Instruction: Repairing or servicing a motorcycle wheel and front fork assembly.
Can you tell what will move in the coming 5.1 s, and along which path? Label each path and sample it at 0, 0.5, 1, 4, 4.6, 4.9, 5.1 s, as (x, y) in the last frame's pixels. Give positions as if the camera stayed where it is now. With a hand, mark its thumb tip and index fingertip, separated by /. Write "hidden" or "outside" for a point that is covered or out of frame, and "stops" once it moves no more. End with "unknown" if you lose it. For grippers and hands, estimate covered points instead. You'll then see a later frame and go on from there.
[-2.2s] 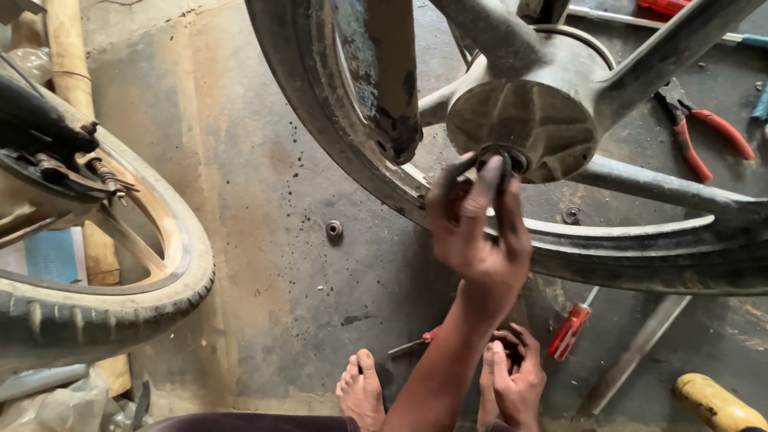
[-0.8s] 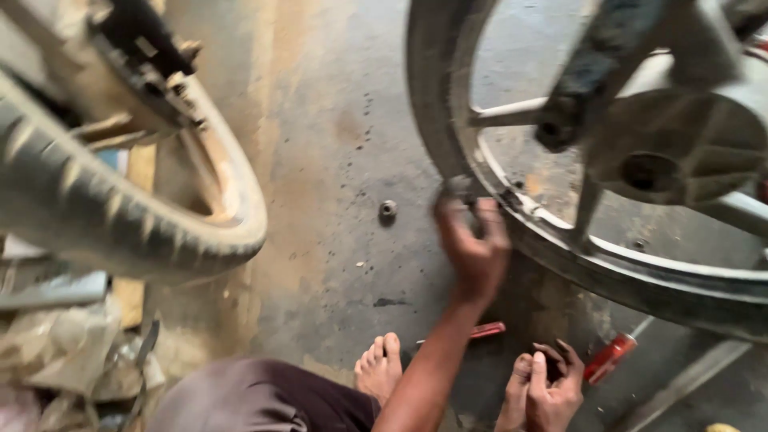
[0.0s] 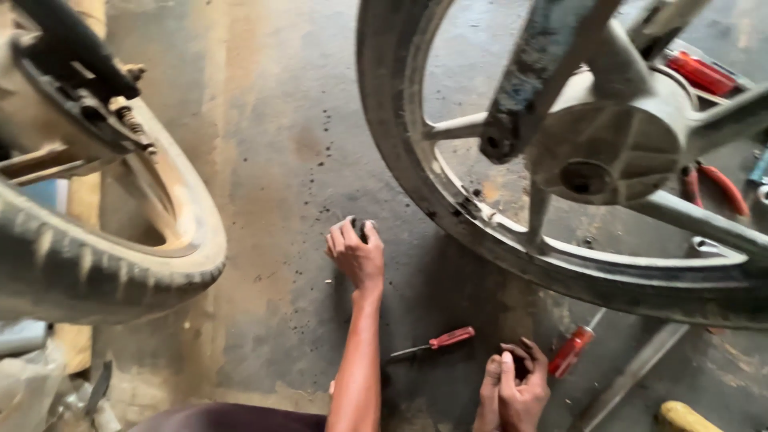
motorcycle alloy wheel with ribbed tyre: (612, 132) (612, 132) (612, 132) (613, 154) (735, 180) (730, 208) (712, 211)
front fork with chipped blue paint: (546, 60) (546, 60) (546, 60) outside outside outside outside
small metal axle spacer: (359, 227) (380, 224) (404, 220) hidden outside stops
left hand: (366, 223)/(354, 219) (389, 224)/(371, 214) (388, 223)/(407, 212) (629, 14)/outside (563, 24)/outside (578, 25)/outside (596, 29)/outside
right hand: (508, 355)/(525, 340) (513, 352)/(529, 340) (507, 357)/(523, 344) outside outside (612, 391)/(645, 292) (590, 383)/(637, 273)

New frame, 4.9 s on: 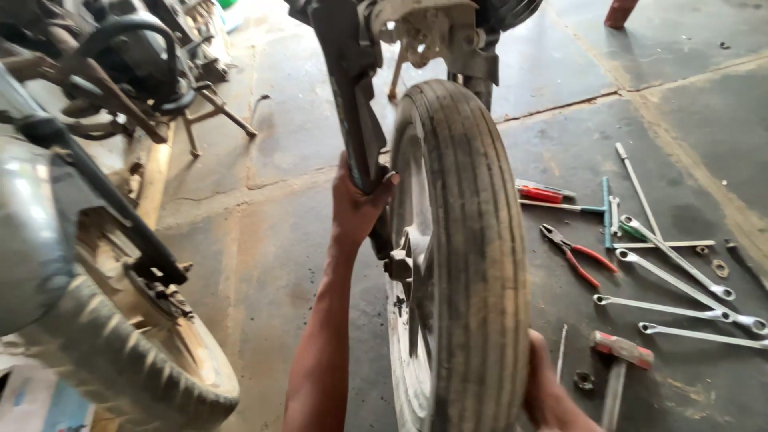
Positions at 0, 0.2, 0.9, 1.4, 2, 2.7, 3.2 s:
motorcycle alloy wheel with ribbed tyre: (456, 264) (454, 264) (468, 256) (472, 244) (515, 231) (486, 256) (502, 259)
front fork with chipped blue paint: (354, 102) (366, 100) (374, 104) (378, 104) (378, 104) (384, 111) (371, 100)
left hand: (394, 177)/(374, 159) (405, 177)/(386, 152) (415, 165)/(393, 135) (387, 310)/(382, 315) (460, 335)/(486, 339) (418, 226)/(372, 210) (405, 202)/(391, 203)
right hand: (505, 415)/(511, 330) (484, 412)/(504, 317) (538, 355)/(517, 292) (568, 386)/(490, 287) (767, 342)/(616, 256) (565, 307)/(512, 216) (601, 333)/(548, 248)

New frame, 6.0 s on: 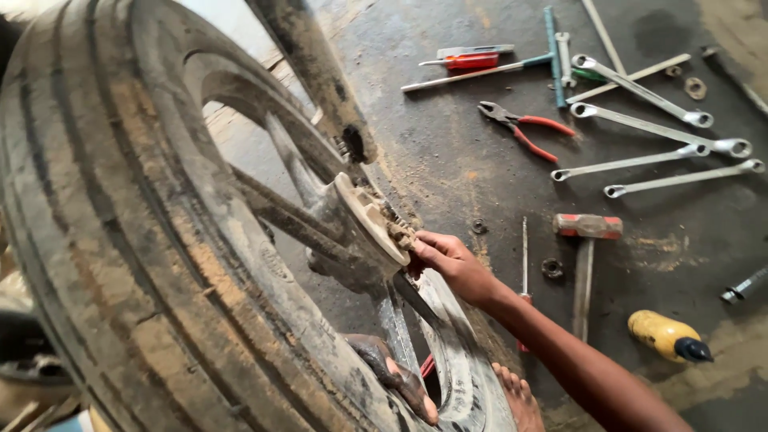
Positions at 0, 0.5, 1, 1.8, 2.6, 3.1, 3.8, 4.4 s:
motorcycle alloy wheel with ribbed tyre: (336, 240) (474, 160) outside outside outside stops
round metal drum brake plate: (374, 220) (406, 198) (447, 134) (459, 119) (466, 105) (473, 97) stops
right hand: (416, 244)/(412, 261) (451, 219)/(452, 205) (491, 152)/(491, 149) (496, 136)/(491, 129) (500, 120)/(494, 120) (525, 117)/(523, 105) (510, 126)/(501, 113) (520, 128)/(513, 112)

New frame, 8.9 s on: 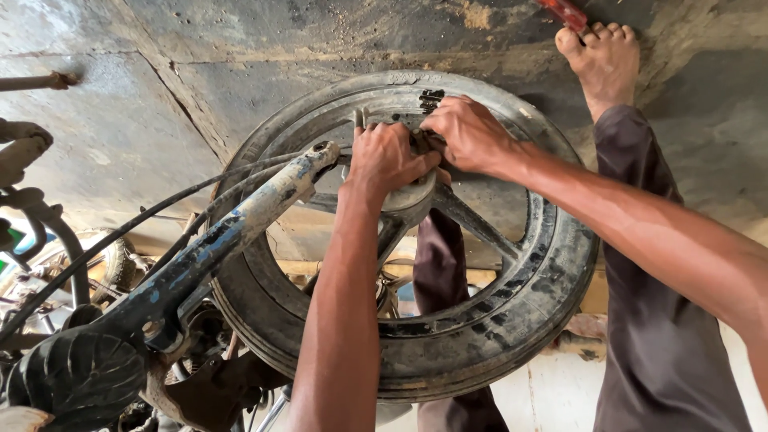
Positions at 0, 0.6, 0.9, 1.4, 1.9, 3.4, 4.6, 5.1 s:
motorcycle alloy wheel with ribbed tyre: (403, 208) (403, 208) (403, 208) (403, 208) (403, 208) (384, 194) (351, 199) (348, 200)
front fork with chipped blue paint: (212, 246) (212, 246) (212, 246) (212, 246) (212, 246) (220, 242) (234, 282) (234, 282)
round metal drum brake plate: (403, 180) (405, 181) (404, 179) (403, 180) (401, 179) (387, 168) (382, 202) (387, 195)
left hand: (437, 156)/(403, 152) (440, 159)/(404, 151) (439, 160)/(403, 154) (438, 158)/(401, 152) (436, 156)/(400, 149) (303, 177)/(292, 171) (443, 242)/(435, 214) (433, 246)/(429, 246)
right hand: (460, 132)/(428, 129) (454, 136)/(440, 137) (455, 126)/(438, 125) (454, 132)/(439, 134) (447, 141)/(426, 136) (439, 152)/(410, 124) (414, 186)/(403, 178) (414, 180)/(410, 169)

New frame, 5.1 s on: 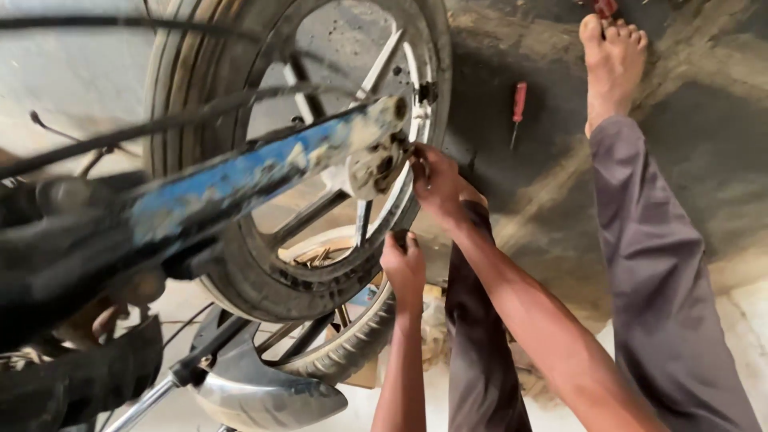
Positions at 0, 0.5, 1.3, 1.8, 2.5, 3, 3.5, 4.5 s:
motorcycle alloy wheel with ribbed tyre: (330, 162) (341, 168) (304, 192) (304, 192) (304, 192) (311, 177) (312, 173) (311, 164)
round metal drum brake plate: (377, 167) (384, 167) (354, 198) (353, 199) (353, 195) (337, 183) (335, 178) (340, 176)
small brake adjuster nut: (415, 158) (422, 160) (492, 217) (495, 210) (426, 158) hidden hidden hidden
left hand: (410, 232)/(405, 232) (405, 189)/(397, 180) (379, 176)/(391, 174) (377, 178)/(386, 174) (376, 167)/(388, 179) (329, 212)/(343, 197) (322, 207)/(345, 206) (336, 204)/(343, 207)
right hand: (410, 158)/(409, 146) (412, 155)/(422, 149) (480, 223)/(488, 206) (484, 216)/(490, 200) (414, 164)/(420, 148) (348, 140)/(338, 127) (342, 141)/(330, 131) (357, 141)/(359, 139)

